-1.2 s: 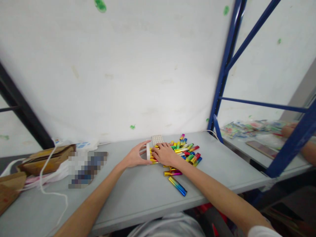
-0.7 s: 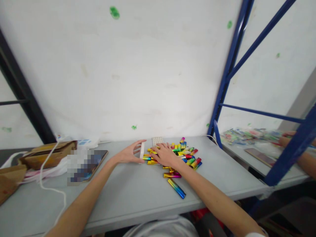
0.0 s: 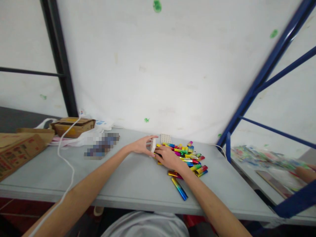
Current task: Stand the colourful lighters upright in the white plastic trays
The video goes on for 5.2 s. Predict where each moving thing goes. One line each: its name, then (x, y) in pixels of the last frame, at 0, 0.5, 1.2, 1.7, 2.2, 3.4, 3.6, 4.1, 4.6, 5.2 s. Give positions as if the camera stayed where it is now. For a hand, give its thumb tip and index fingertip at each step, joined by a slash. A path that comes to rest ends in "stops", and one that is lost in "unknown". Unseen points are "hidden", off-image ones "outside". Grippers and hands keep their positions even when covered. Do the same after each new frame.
white plastic tray: (154, 145) (146, 136) (150, 135) stops
white plastic tray: (166, 139) (166, 139) (166, 139) (166, 139) (168, 138) (163, 135) (152, 131) (140, 153) (140, 152) (149, 147)
pink and gold lighter: hidden hidden hidden hidden hidden hidden hidden hidden (183, 133) (169, 140)
left hand: (153, 157)/(159, 138) (150, 142)/(147, 131) (152, 139)/(149, 139) (157, 138)/(160, 135) (165, 142)/(165, 143) (166, 133)/(166, 132) (156, 133)/(156, 133) (132, 168)/(135, 163) (134, 159)/(135, 148) (142, 153)/(144, 146)
right hand: (154, 155)/(153, 157) (158, 149)/(158, 152) (171, 142)/(171, 145) (182, 138)/(181, 141) (186, 136)/(185, 138) (193, 140)/(191, 140) (189, 142)/(189, 141) (191, 141)/(192, 139) (181, 129)/(180, 128) (169, 136)/(165, 139)

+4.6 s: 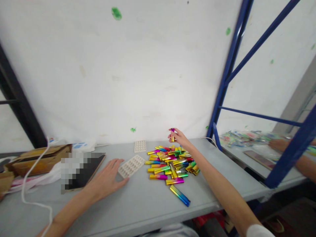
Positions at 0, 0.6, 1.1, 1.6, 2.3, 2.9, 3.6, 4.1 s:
white plastic tray: (131, 167) (142, 158) (149, 157) stops
pink and gold lighter: (172, 135) (159, 146) (160, 148) (159, 148) (139, 150) stops
red and gold lighter: hidden hidden hidden hidden hidden hidden (166, 150) (153, 140)
left hand: (126, 177)/(125, 164) (135, 167)/(136, 158) (143, 165)/(143, 155) (143, 166)/(140, 157) stops
right hand: (170, 132)/(169, 131) (158, 142)/(156, 146) (157, 145)/(161, 153) (155, 146)/(157, 152) (138, 150)/(142, 152) (141, 153)/(142, 152) (168, 152)/(168, 152) (156, 134)/(156, 137)

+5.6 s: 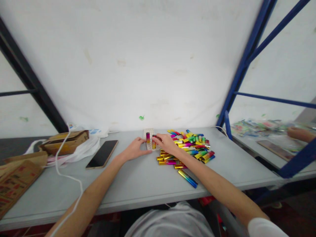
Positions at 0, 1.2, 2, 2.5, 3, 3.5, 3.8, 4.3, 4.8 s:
red and gold lighter: (154, 142) (147, 139) stops
green and gold lighter: hidden hidden (162, 132) (163, 138) (164, 137) (158, 137) (154, 141) (150, 140) (149, 141)
right hand: (152, 139)/(155, 142) (157, 141)/(158, 143) (163, 130)/(162, 135) (161, 131)/(160, 138) (160, 136)/(165, 142) (155, 137)/(158, 142) (151, 140)/(155, 142) (148, 143)/(153, 143) (165, 160)/(166, 158)

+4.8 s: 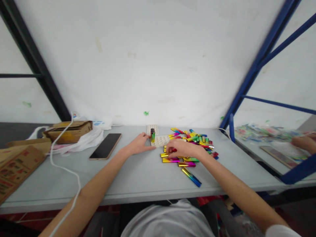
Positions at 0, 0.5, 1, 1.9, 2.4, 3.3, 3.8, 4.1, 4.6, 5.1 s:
silver and gold lighter: (168, 155) (172, 178) (156, 227) (155, 223) (160, 130) (163, 136) (161, 134) (159, 139) (153, 138) (153, 138)
right hand: (169, 157)/(169, 155) (167, 146)/(168, 149) outside/(155, 228) (163, 221)/(154, 218) (160, 127)/(161, 128) (163, 132)/(166, 139) (160, 131)/(157, 136) (156, 135)/(158, 139) (153, 139)/(154, 139) (166, 160)/(170, 156)

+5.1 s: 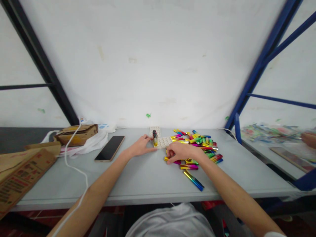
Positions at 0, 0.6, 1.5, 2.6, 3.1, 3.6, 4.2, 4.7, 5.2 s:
white plastic tray: (163, 142) (162, 144) (162, 143) (160, 144) (160, 145) (163, 143) (160, 143) (159, 149) (167, 149)
pink and gold lighter: (173, 161) (166, 140) (170, 138) (157, 141) (156, 143) (157, 146) stops
red and gold lighter: hidden (167, 152) (167, 152) (167, 152) (167, 152) (167, 152) (172, 132) (174, 133) (172, 136)
left hand: (157, 149)/(155, 142) (157, 149)/(155, 141) (157, 149)/(155, 142) (158, 149)/(156, 142) (157, 149)/(155, 143) (157, 150)/(154, 142) (153, 150)/(150, 143) (150, 155)/(149, 144) (159, 156)/(159, 145)
right hand: (168, 162)/(171, 159) (163, 137)/(166, 141) (167, 131)/(171, 141) (157, 140)/(158, 137) (157, 144)/(157, 138) (168, 155)/(168, 152) (170, 130)/(171, 133) (170, 128)/(169, 133) (170, 129)/(171, 139)

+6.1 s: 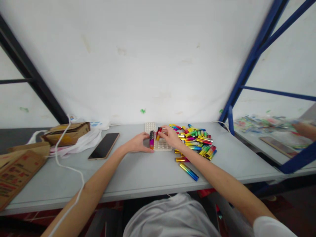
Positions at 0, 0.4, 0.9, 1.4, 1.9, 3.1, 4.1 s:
silver and gold lighter: hidden hidden (175, 135) (176, 124) (168, 125) (164, 132) (155, 137)
right hand: (158, 133)/(158, 130) (157, 137)/(156, 134) (175, 138)/(174, 137) (174, 126)/(174, 122) (168, 125)/(167, 123) (159, 131)/(164, 137) (154, 137)/(157, 135)

